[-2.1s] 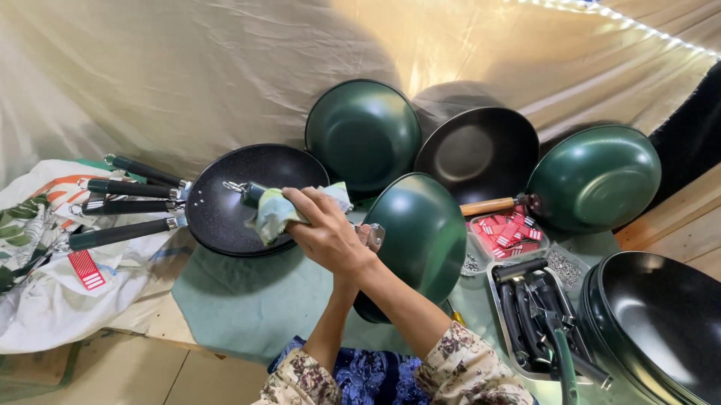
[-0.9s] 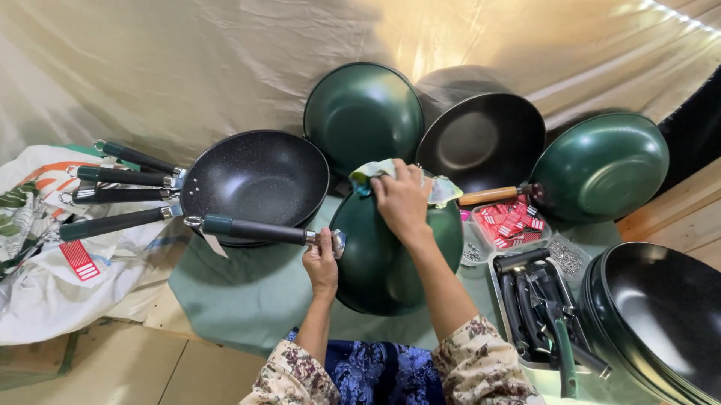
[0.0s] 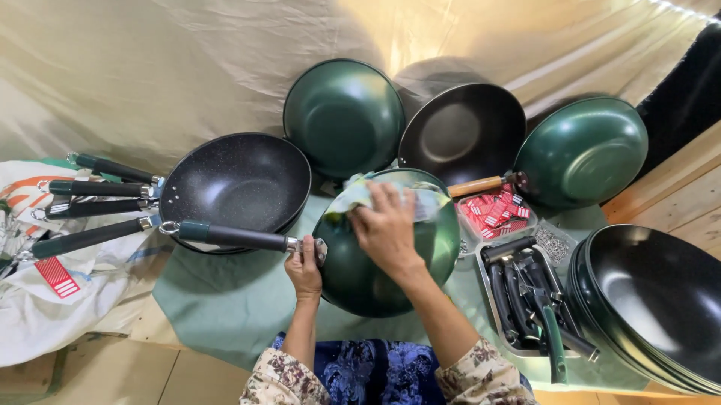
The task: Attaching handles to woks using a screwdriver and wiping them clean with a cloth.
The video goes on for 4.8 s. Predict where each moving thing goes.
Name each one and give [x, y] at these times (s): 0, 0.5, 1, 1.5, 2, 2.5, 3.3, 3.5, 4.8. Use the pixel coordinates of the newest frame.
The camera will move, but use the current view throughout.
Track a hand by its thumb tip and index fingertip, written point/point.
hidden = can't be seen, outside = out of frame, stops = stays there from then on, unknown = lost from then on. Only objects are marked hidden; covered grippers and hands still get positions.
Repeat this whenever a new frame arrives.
green wok with black speckled interior and black handle: [385, 243] [381, 237] [371, 234] [366, 229] [366, 231] [367, 231] [379, 227] [378, 227] [389, 232]
green patterned cloth: [383, 198] [451, 187] [393, 229] [362, 250] [362, 247] [400, 255] [454, 204] [432, 178] [425, 151]
left hand: [310, 235]/[323, 255] [304, 232]/[320, 250] [298, 230]/[318, 246] [295, 235]/[315, 243] [297, 234]/[318, 243] [296, 236]/[314, 241] [307, 235]/[324, 242] [306, 233]/[326, 246] [310, 239]/[327, 260]
right hand: [349, 212]/[355, 210] [449, 189]/[445, 196] [376, 239]/[383, 242] [323, 273]/[329, 277] [334, 262]/[336, 264] [387, 266]/[388, 262] [460, 204]/[449, 213] [440, 186]/[450, 177] [422, 156]/[421, 153]

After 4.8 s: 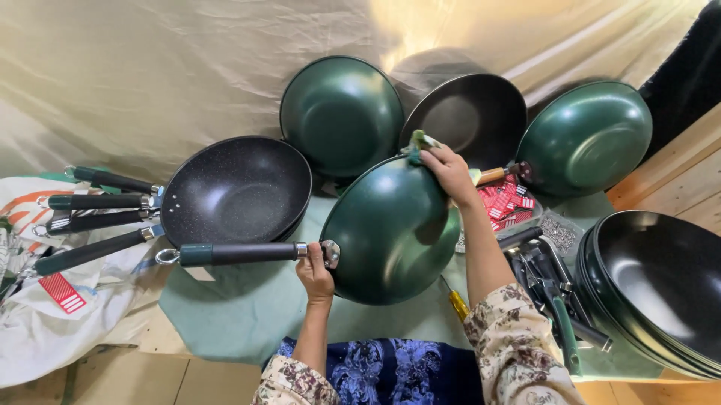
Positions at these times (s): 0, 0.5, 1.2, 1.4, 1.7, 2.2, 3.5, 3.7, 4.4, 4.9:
green wok with black speckled interior and black handle: [390, 230] [380, 225] [379, 226] [378, 222] [376, 225] [375, 224] [386, 229] [398, 239] [410, 290] [390, 279]
green patterned cloth: [422, 146] [443, 235] [381, 215] [371, 272] [406, 203] [389, 284] [393, 214] [365, 214] [452, 260] [395, 324]
left hand: [311, 241]/[329, 260] [308, 236]/[327, 256] [305, 237]/[325, 254] [307, 236]/[328, 252] [303, 238]/[324, 254] [301, 239]/[319, 241] [312, 244]/[326, 264] [325, 250]/[340, 270] [320, 250]/[330, 268] [305, 241]/[304, 227]
right hand: [420, 152]/[419, 149] [432, 245]/[444, 235] [346, 229]/[351, 234] [345, 290]/[352, 292] [393, 209]/[393, 208] [373, 296]/[373, 288] [353, 225]/[358, 224] [324, 248]/[334, 237] [449, 278]/[453, 276] [391, 344]/[389, 335]

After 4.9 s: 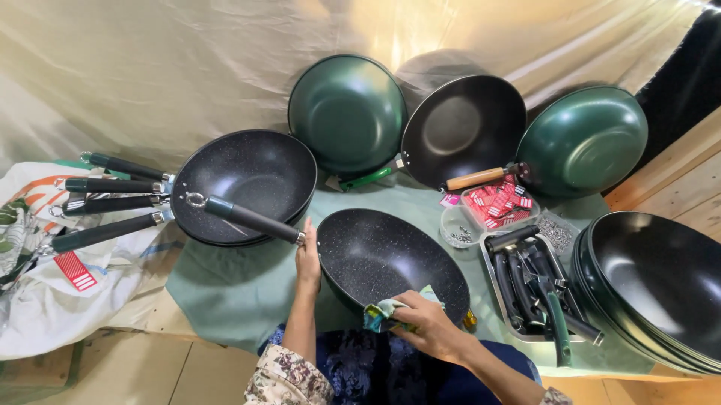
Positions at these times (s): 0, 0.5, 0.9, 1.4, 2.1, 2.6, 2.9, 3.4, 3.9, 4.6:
green wok with black speckled interior and black handle: [391, 268] [387, 257] [389, 249] [379, 237] stops
green patterned cloth: [394, 309] [380, 310] [395, 229] [349, 261] [353, 279] [408, 235] [360, 260] [353, 205] [412, 171] [373, 253]
left hand: [309, 230]/[309, 217] [325, 242]/[317, 225] [332, 228]/[327, 214] [325, 222]/[320, 208] [326, 222]/[324, 209] [331, 220]/[329, 208] stops
right hand: [390, 328]/[388, 320] [374, 326]/[372, 314] [407, 221]/[401, 209] [334, 269]/[334, 254] [343, 288]/[341, 273] [397, 240]/[394, 227] [349, 274]/[347, 270] [335, 221]/[340, 200] [406, 180]/[403, 171] [365, 271]/[365, 254]

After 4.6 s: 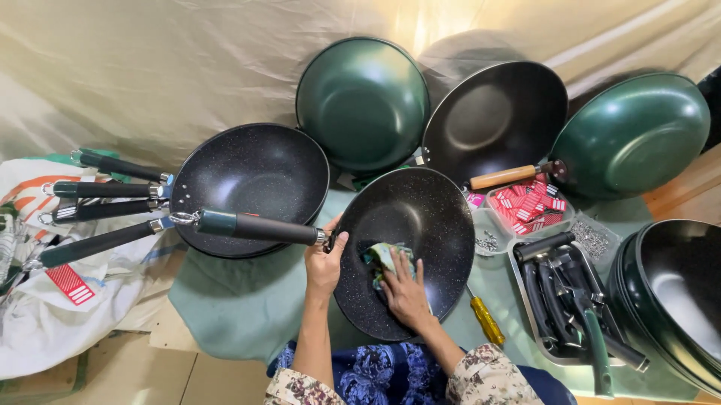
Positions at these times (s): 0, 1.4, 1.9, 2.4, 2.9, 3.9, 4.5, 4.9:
green wok with black speckled interior and black handle: [402, 254] [405, 254] [405, 254] [404, 254] [406, 255] [404, 255] [396, 258] [375, 249]
green patterned cloth: [388, 262] [360, 265] [367, 277] [390, 213] [361, 217] [361, 281] [469, 277] [447, 292]
left hand: [347, 232]/[344, 217] [336, 232]/[346, 217] [332, 225]/[344, 215] [336, 226]/[347, 218] [338, 225]/[349, 217] [334, 228]/[342, 218] [325, 232]/[331, 222] [279, 231]/[290, 220]
right hand: [379, 282]/[379, 262] [350, 286]/[358, 260] [362, 300]/[358, 276] [372, 225]/[382, 199] [350, 242]/[357, 215] [357, 303]/[351, 279] [447, 286]/[477, 272] [433, 288]/[441, 279]

